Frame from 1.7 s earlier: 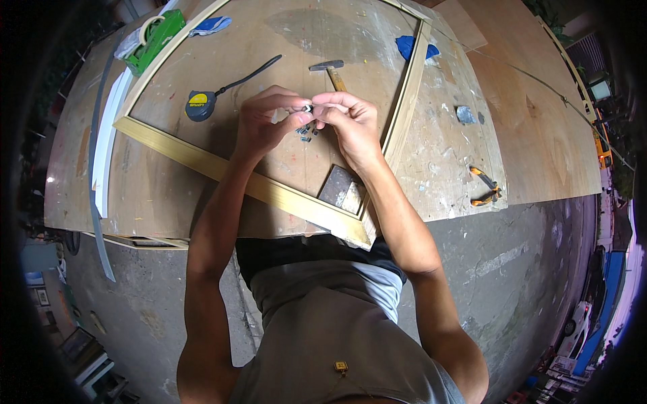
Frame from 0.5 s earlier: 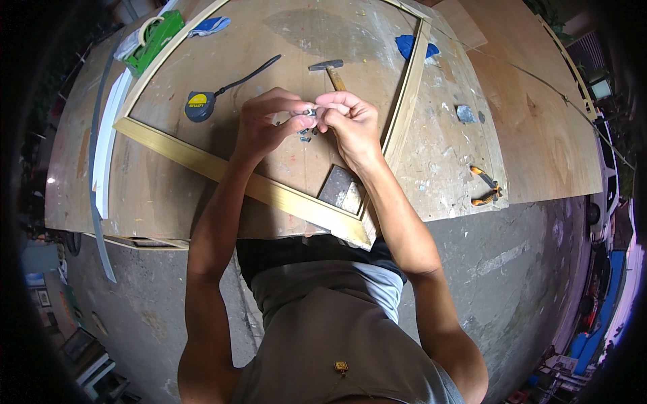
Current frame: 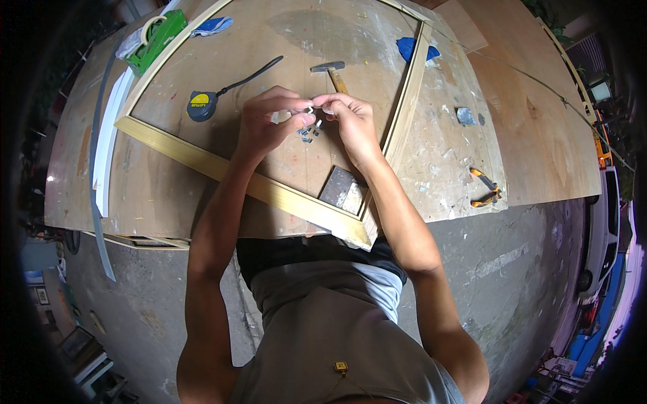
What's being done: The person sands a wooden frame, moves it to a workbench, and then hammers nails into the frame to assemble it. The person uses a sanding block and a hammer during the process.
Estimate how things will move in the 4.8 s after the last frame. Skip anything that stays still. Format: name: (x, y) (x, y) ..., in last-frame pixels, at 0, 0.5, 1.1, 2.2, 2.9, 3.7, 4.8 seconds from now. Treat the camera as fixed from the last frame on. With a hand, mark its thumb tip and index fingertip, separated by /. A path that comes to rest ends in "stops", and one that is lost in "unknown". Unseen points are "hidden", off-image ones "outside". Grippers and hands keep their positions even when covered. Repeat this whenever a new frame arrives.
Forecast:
left hand: (307, 119)/(309, 103) (308, 123)/(311, 109) (309, 125)/(310, 112) (307, 120)/(307, 105) (305, 120)/(305, 104) (303, 117)/(306, 105) (281, 111)/(285, 107)
right hand: (325, 107)/(318, 100) (321, 114)/(317, 97) (321, 118)/(317, 102) (321, 113)/(318, 102) (318, 112)/(315, 100) (318, 113)/(316, 103) (305, 127)/(305, 112)

